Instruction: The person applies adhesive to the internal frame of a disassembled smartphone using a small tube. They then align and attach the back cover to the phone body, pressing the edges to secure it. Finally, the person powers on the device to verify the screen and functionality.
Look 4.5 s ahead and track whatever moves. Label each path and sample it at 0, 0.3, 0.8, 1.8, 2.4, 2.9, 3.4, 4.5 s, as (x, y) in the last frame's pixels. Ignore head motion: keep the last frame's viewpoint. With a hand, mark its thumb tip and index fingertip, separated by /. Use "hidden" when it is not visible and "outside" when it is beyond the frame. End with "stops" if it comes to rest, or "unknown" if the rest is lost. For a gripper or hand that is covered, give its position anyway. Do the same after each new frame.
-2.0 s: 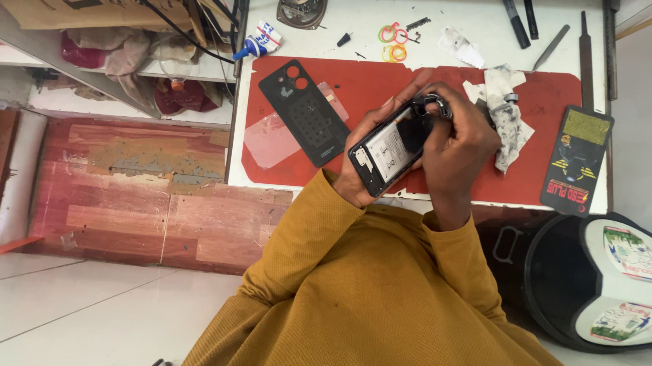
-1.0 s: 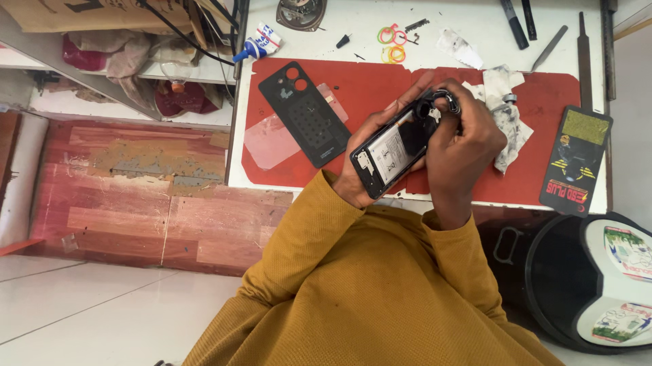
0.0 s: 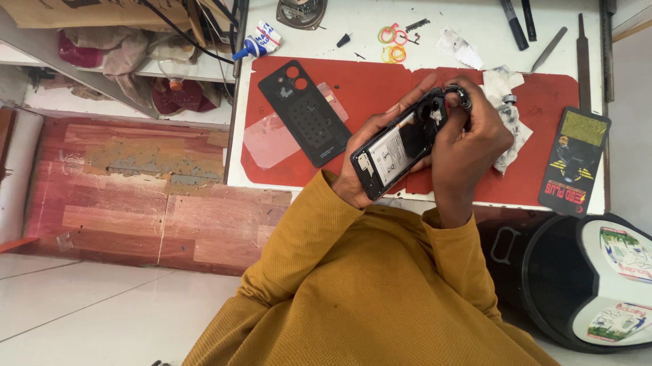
right hand: (464, 101)/(460, 79) (468, 98)/(465, 78) (468, 97)/(464, 78) (462, 86)/(461, 73) (464, 90)/(459, 73) (466, 92)/(462, 74) (468, 93)/(463, 75) (471, 98)/(463, 82)

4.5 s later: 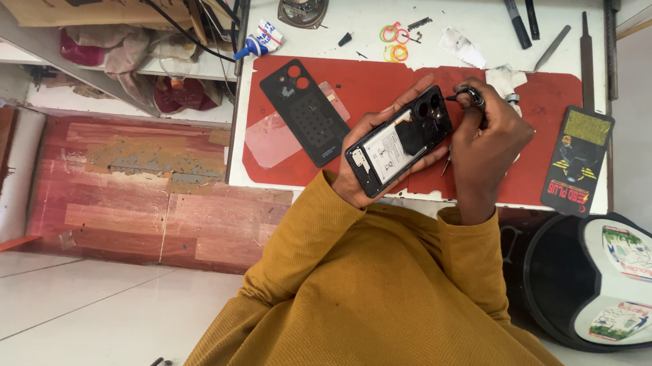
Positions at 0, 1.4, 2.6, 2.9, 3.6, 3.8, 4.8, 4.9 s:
smartphone body: (399, 141) (395, 132) (412, 136) (405, 137) stops
black adhesive tube: (471, 96) (520, 88) (540, 91) (445, 112) (261, 90) (276, 100) (388, 146) (389, 147)
small black tube cap: (344, 40) (344, 40) (344, 40) (344, 40) (344, 40) (344, 40) (431, 110) (432, 110)
left hand: (390, 107)/(427, 84) (376, 108)/(393, 66) (443, 134)/(410, 71) (441, 144)/(420, 86) (254, 102)/(263, 94) (274, 110)/(279, 103) (394, 167)/(382, 122) (394, 167)/(383, 122)
right hand: (474, 97)/(466, 81) (516, 85)/(502, 79) (551, 111)/(555, 95) (466, 130)/(470, 109) (346, 72)/(343, 47) (334, 44)/(317, 25) (437, 112)/(439, 91) (438, 111)/(440, 91)

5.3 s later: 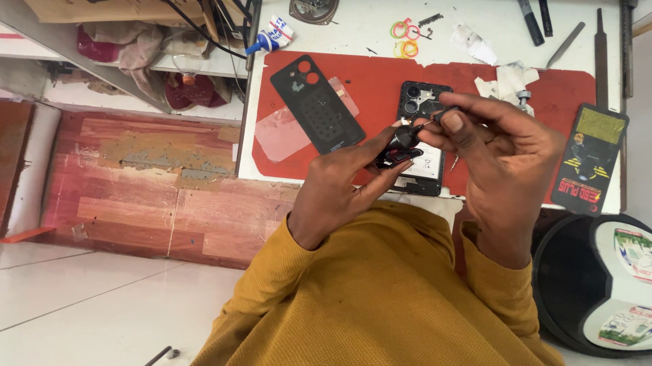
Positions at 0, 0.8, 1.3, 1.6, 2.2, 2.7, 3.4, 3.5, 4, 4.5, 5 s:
dark phone back cover: (317, 105) (317, 105) (317, 105) (317, 105) (317, 105) (317, 105) (317, 105) (313, 112) (307, 106) (447, 144) (554, 175)
black adhesive tube: (398, 148) (398, 149) (398, 150) (403, 157) (405, 160) (403, 163) (483, 87) (525, 81) (532, 78) stops
small black tube cap: (443, 115) (442, 115) (439, 121) (444, 122) (447, 122) (435, 135) (511, 39) (551, 31) (556, 33) stops
left hand: (403, 169)/(394, 123) (401, 172)/(393, 126) (400, 171)/(393, 127) (405, 176)/(399, 137) (406, 179)/(399, 142) (406, 178)/(399, 145) (375, 130)/(356, 74) (327, 94)/(296, 50) (299, 93)/(263, 58) (437, 104)/(430, 51) (424, 92)/(418, 82)
right hand: (453, 112)/(451, 94) (451, 112)/(451, 92) (445, 121)/(448, 101) (451, 121)/(451, 98) (453, 122)/(454, 99) (440, 133)/(443, 115) (498, 85)/(507, 68) (533, 67)/(548, 57) (595, 66)/(589, 82) (513, 183)/(432, 134) (480, 202)/(545, 171)

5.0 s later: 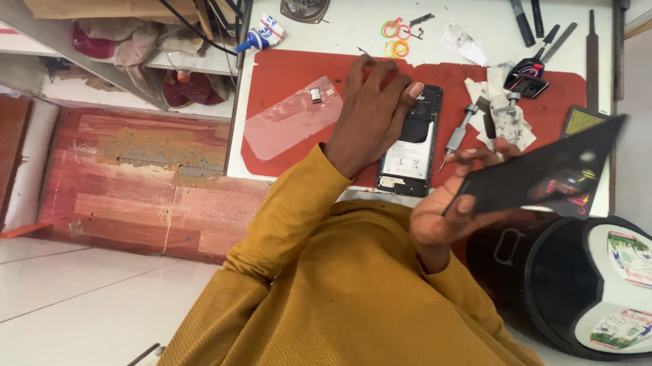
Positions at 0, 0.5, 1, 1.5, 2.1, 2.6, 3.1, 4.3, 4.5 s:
smartphone body: (413, 141) (399, 139) (385, 140) (381, 135) (374, 133) (376, 135) (388, 138) (403, 147) (406, 148)
dark phone back cover: (535, 173) (530, 182) (494, 141) (383, 134) (377, 132) (379, 134) (391, 138) (406, 147) (408, 148)
left hand: (415, 93)/(410, 84) (386, 73)/(385, 73) (325, 86)/(386, 66) (316, 91)/(372, 72) (329, 97)/(371, 70) (334, 96)/(372, 66) (355, 92)/(392, 81) (381, 85)/(419, 64) (386, 89)/(417, 88)
right hand: (467, 202)/(531, 172) (476, 211)/(539, 183) (465, 177)/(510, 127) (363, 164)/(418, 117) (360, 163)/(411, 121) (369, 165)/(425, 116) (422, 90)/(419, 79) (434, 84)/(425, 88) (431, 85)/(424, 90)

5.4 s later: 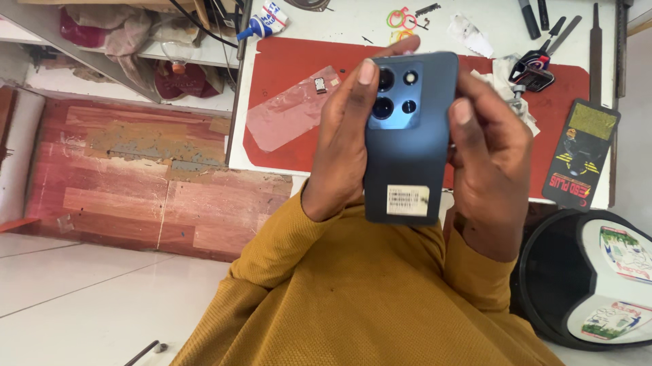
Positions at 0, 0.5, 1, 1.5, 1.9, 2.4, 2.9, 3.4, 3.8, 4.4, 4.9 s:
smartphone body: (407, 139) (408, 132) (421, 138) (426, 133) (419, 137) (431, 135) (426, 126) (424, 123) (422, 119) (401, 98) (404, 100)
dark phone back cover: (407, 139) (408, 132) (421, 138) (426, 133) (419, 137) (431, 135) (426, 126) (424, 123) (422, 119) (401, 98) (404, 100)
left hand: (368, 67)/(413, 53) (362, 71)/(409, 79) (387, 101)/(394, 56) (393, 115)/(391, 76) (380, 103)/(386, 79) (399, 125)/(397, 80) (393, 124)/(387, 75) (393, 127)/(382, 71) (399, 143)/(402, 96) (385, 131)/(385, 84) (382, 131)/(377, 80)
right hand: (459, 99)/(443, 68) (449, 100)/(443, 78) (456, 113)/(454, 74) (465, 112)/(460, 74) (457, 122)/(461, 81) (468, 114)/(472, 77) (462, 120)/(463, 77) (457, 119)/(459, 79) (455, 123)/(454, 86) (461, 131)/(470, 129) (475, 139)/(453, 122)

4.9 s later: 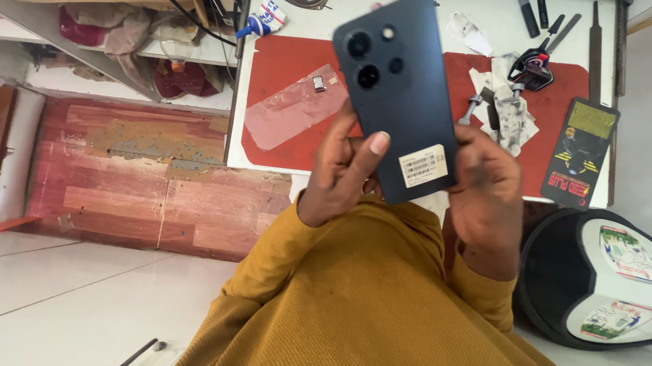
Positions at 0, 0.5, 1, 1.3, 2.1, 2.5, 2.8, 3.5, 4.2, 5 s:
smartphone body: (399, 102) (406, 102) (409, 97) (395, 92) (386, 90) (401, 93) (391, 106) (390, 121) (400, 121) (371, 146)
dark phone back cover: (399, 102) (406, 102) (409, 97) (395, 92) (386, 90) (401, 93) (391, 106) (390, 119) (400, 119) (371, 146)
left hand: (377, 133)/(373, 81) (382, 124)/(392, 92) (403, 159)/(368, 78) (392, 147)/(352, 76) (397, 162)/(346, 80) (406, 174)/(336, 78) (414, 188)/(384, 141) (407, 169)/(417, 153) (416, 188)/(424, 175) (488, 173)/(488, 160)
right hand: (470, 141)/(448, 124) (449, 141)/(434, 121) (457, 142)/(445, 118) (421, 157)/(439, 110) (453, 140)/(431, 109) (459, 140)/(437, 111) (473, 144)/(439, 122) (445, 165)/(467, 156) (445, 186)/(486, 163) (477, 223)/(491, 231)

